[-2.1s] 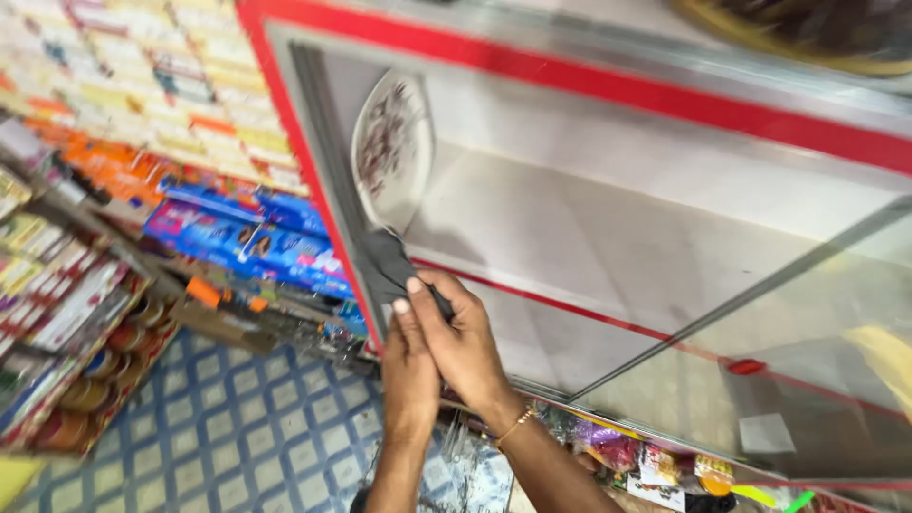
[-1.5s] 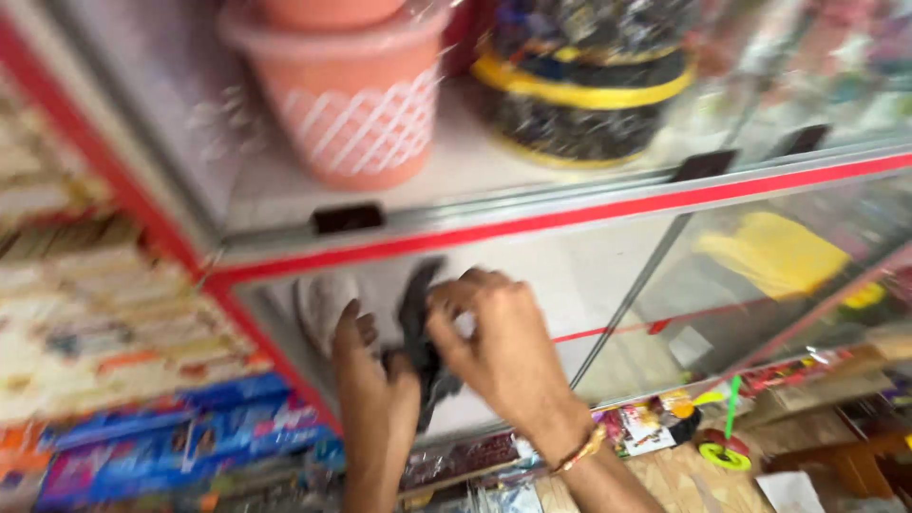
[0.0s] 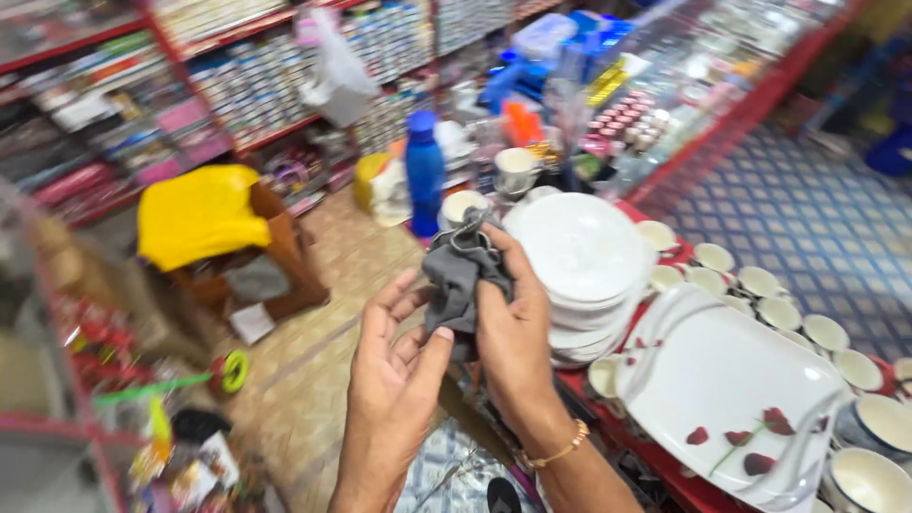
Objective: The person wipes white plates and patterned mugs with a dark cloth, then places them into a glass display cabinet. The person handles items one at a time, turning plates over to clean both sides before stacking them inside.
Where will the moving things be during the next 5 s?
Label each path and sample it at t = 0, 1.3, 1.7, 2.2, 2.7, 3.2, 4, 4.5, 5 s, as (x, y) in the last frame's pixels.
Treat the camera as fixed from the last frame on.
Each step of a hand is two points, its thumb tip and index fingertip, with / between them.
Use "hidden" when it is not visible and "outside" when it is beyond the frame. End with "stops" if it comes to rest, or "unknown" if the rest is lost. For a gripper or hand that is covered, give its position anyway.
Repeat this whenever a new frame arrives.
dark grey cloth: (462, 278) (717, 378) (742, 364) (647, 237) (543, 162) (558, 152) (669, 147) (587, 199) (632, 131)
square white plate with red rose print: (734, 399) (709, 380) (737, 363) (607, 217) (564, 198) (568, 192) (578, 217) (588, 215) (564, 215)
left hand: (443, 339)/(414, 276) (636, 328)/(634, 284) (675, 306)/(664, 279) (533, 182)/(528, 173) (517, 166)/(516, 163) (526, 163)/(535, 157) (541, 175)/(552, 170) (532, 176)/(544, 169) (529, 170)/(540, 158)
right hand: (484, 283)/(480, 231) (709, 417)/(714, 372) (738, 401)/(741, 354) (656, 275)/(699, 211) (530, 194)/(567, 157) (554, 185)/(570, 146) (661, 186)/(686, 133) (583, 253)/(603, 205) (579, 166)/(591, 116)

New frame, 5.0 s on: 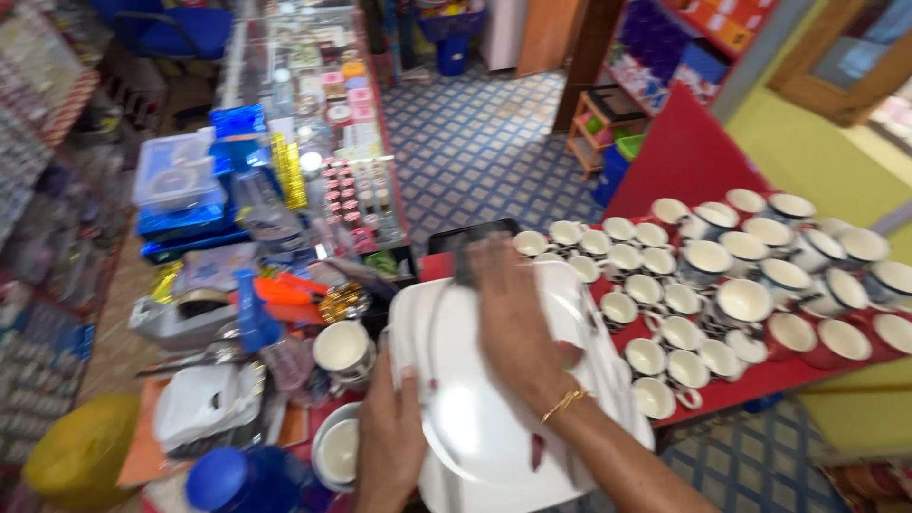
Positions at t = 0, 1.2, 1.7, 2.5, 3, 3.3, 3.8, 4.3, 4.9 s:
dark grey cloth: (472, 262) (407, 443) (436, 408) (642, 274) (694, 259) (719, 252) (594, 237) (536, 346) (507, 262)
square white plate with red rose print: (510, 392) (489, 365) (475, 319) (563, 255) (523, 295) (471, 303) (505, 319) (508, 366) (499, 369)
left hand: (407, 368)/(392, 340) (380, 329)/(404, 332) (357, 317)/(374, 309) (393, 290)/(412, 244) (427, 353)/(418, 314) (418, 345)/(406, 304) (469, 357)/(454, 309) (422, 396)/(435, 347) (423, 389)/(424, 345)
right hand: (458, 329)/(422, 279) (452, 502)/(423, 454) (477, 457)/(434, 415) (586, 362)/(583, 335) (715, 257)/(650, 243) (732, 268)/(707, 246) (591, 284)/(573, 244) (562, 408)/(532, 348) (546, 295)/(509, 256)

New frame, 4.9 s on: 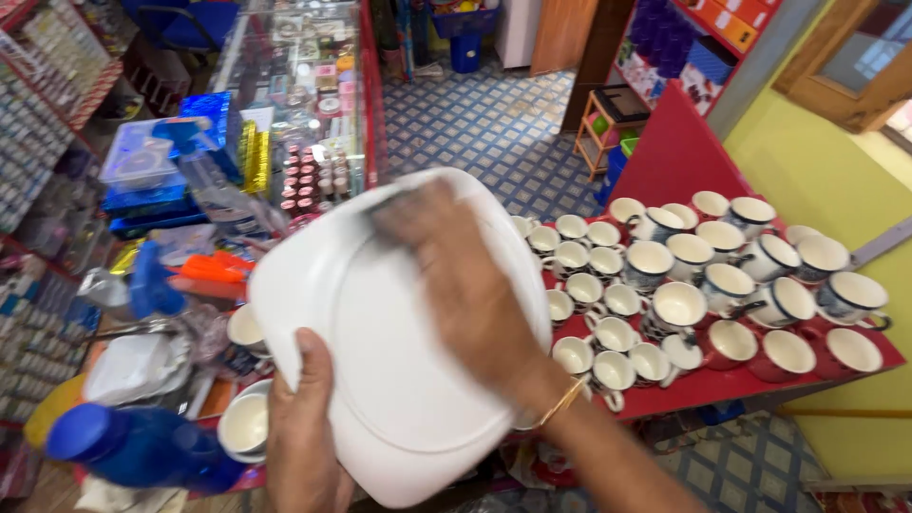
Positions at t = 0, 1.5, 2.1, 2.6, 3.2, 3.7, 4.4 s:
dark grey cloth: (395, 218) (444, 207) (739, 232) (489, 196) (486, 192) (321, 206) (522, 257)
square white plate with red rose print: (402, 331) (499, 307) (529, 304) (486, 278) (341, 372) (280, 399) (549, 441)
left hand: (307, 336)/(336, 302) (420, 282)/(447, 270) (418, 321)/(444, 296) (423, 288)/(434, 244) (254, 367)/(300, 318) (205, 354)/(277, 322) (484, 349)/(538, 344)
right hand: (429, 254)/(401, 214) (470, 294)/(462, 220) (780, 171)/(727, 235) (528, 264)/(533, 191) (498, 177)/(485, 158) (335, 219)/(338, 203) (542, 303)/(538, 255)

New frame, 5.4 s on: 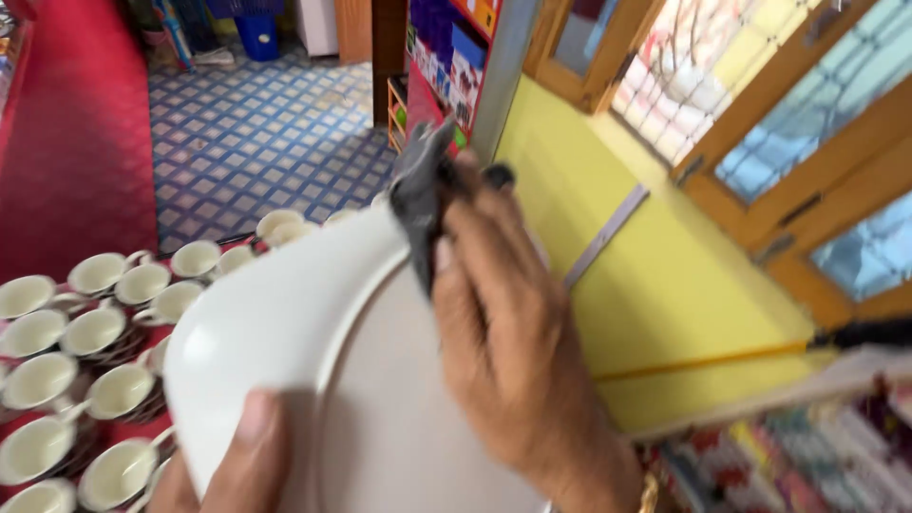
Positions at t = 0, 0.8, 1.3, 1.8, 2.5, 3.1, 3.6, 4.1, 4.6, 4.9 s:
dark grey cloth: (423, 192) (404, 148) (442, 238) (410, 227) (182, 196) (47, 302) (134, 229) (141, 235) outside outside
square white plate with red rose print: (363, 392) (376, 297) (340, 323) (290, 288) (198, 363) (106, 305) outside outside outside outside
left hand: (273, 366)/(276, 319) (298, 267)/(291, 254) (254, 280)/(302, 256) (249, 364)/(270, 317) (136, 423)/(170, 345) outside/(40, 305) outside outside outside outside
right hand: (449, 240)/(439, 176) (436, 149)/(443, 169) (414, 155)/(438, 189) (389, 174)/(399, 184) (250, 175)/(288, 210) (56, 415)/(66, 290) (163, 295)/(152, 257) (97, 249)/(121, 239) outside outside

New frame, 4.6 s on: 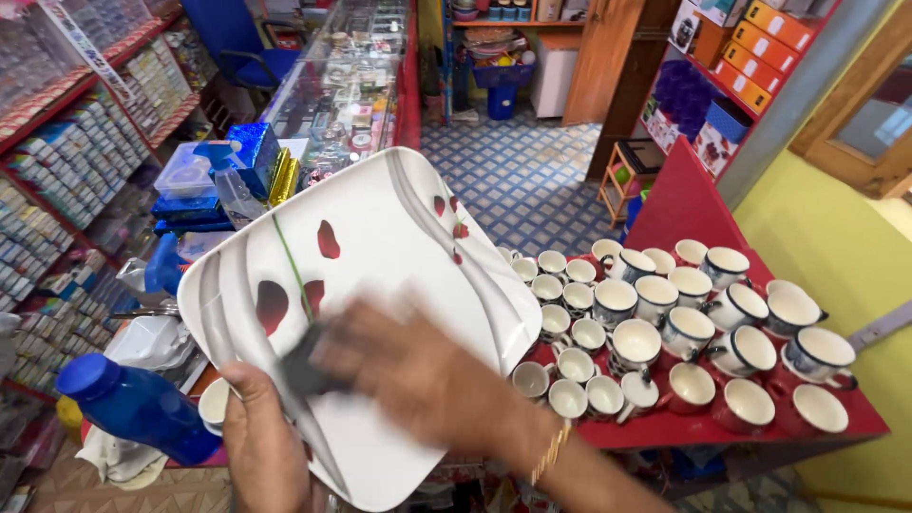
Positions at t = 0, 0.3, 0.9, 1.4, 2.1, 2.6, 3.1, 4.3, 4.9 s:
dark grey cloth: (314, 363) (238, 323) (418, 145) (452, 163) (375, 274) (286, 340) (618, 245) (293, 243) (301, 341)
square white plate with red rose print: (363, 321) (390, 316) (305, 309) (370, 338) (391, 314) (334, 272) (388, 329) (414, 315) (302, 260)
left hand: (235, 361)/(290, 322) (248, 351)/(309, 338) (176, 355)/(204, 288) (259, 364)/(287, 313) (256, 336)/(300, 320) (180, 251)/(281, 222) (266, 257)/(321, 234) (278, 270)/(319, 237) (141, 268)/(193, 228)
right hand: (376, 358)/(348, 309) (324, 326)/(291, 286) (424, 204)/(427, 134) (477, 223)/(468, 151) (367, 349)/(358, 295) (289, 408)/(286, 374) (593, 232)/(593, 233) (341, 304)/(312, 234) (294, 442)/(254, 385)

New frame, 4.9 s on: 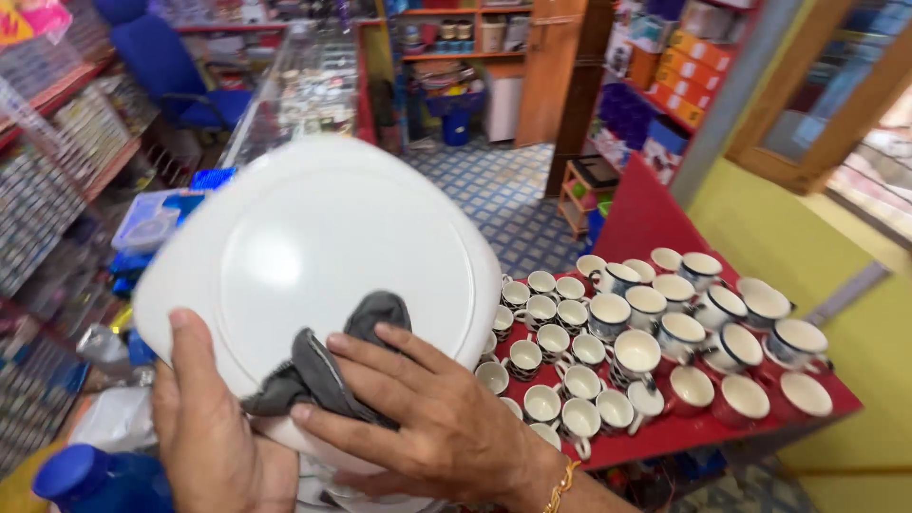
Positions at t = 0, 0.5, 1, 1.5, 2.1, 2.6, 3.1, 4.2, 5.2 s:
dark grey cloth: (335, 368) (422, 425) outside hidden hidden hidden hidden hidden hidden
square white plate with red rose print: (321, 292) (323, 481) hidden hidden hidden hidden hidden hidden hidden
left hand: (172, 314)/(212, 272) outside/(59, 457) unknown
right hand: (337, 468)/(298, 414) (422, 494)/(438, 468) outside unknown

